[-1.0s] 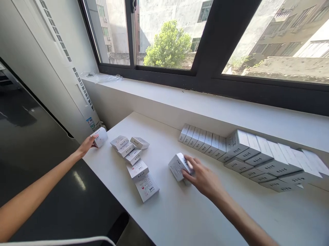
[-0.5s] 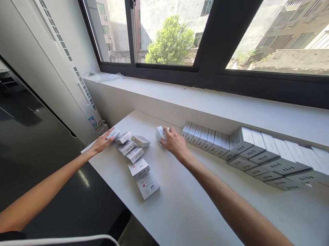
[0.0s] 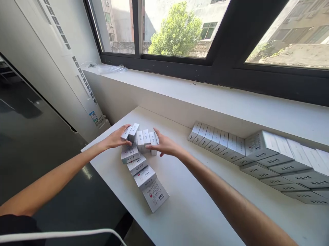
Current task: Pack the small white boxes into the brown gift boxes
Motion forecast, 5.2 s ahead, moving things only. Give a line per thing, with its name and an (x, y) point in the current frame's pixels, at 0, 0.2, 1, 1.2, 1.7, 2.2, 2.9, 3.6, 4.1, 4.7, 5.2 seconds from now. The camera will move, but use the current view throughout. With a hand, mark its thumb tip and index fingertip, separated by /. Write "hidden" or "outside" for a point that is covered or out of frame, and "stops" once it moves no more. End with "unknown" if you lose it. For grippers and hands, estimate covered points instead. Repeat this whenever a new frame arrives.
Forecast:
small white box: (126, 133) (135, 131) (214, 135) (215, 133) stops
small white box: (133, 132) (140, 130) (222, 137) (223, 136) stops
small white box: (140, 141) (143, 139) (233, 141) stops
pair of small white boxes: (150, 141) (152, 139) (250, 148) (257, 149) (250, 145) stops
small white box: (130, 153) (130, 153) (130, 153) (130, 153) (130, 153) (134, 154) (153, 147) (155, 144) (194, 123) (193, 122) (147, 151)
small white box: (137, 164) (137, 164) (137, 164) (137, 164) (137, 164) (140, 159) (166, 154) (162, 144) (202, 123) (201, 125) (202, 127)
small white box: (145, 178) (145, 178) (145, 178) (145, 178) (145, 178) (145, 162) (172, 156) (198, 123) (210, 128) stops
small white box: (155, 195) (155, 195) (155, 195) (155, 195) (155, 195) (155, 195) (155, 195) (155, 195) (155, 195) (155, 195) (172, 180)
left hand: (133, 143)/(131, 124) (139, 145)/(141, 123) (230, 120)/(214, 118) (223, 123)/(209, 117) (147, 139)/(149, 123) (139, 167)/(138, 147) (159, 161)/(157, 136) (165, 145)/(162, 134) (206, 116)/(199, 120) (207, 113)/(193, 117) (151, 167)/(148, 134)
right hand: (145, 146)/(152, 127) (147, 148)/(152, 128) (254, 127)/(263, 120) (268, 145)/(264, 139) (173, 203)/(173, 184) (144, 175)/(147, 151) (168, 156)/(171, 141) (193, 119)/(199, 114) (210, 116)/(209, 119) (167, 203)/(164, 172) (181, 175)/(177, 174)

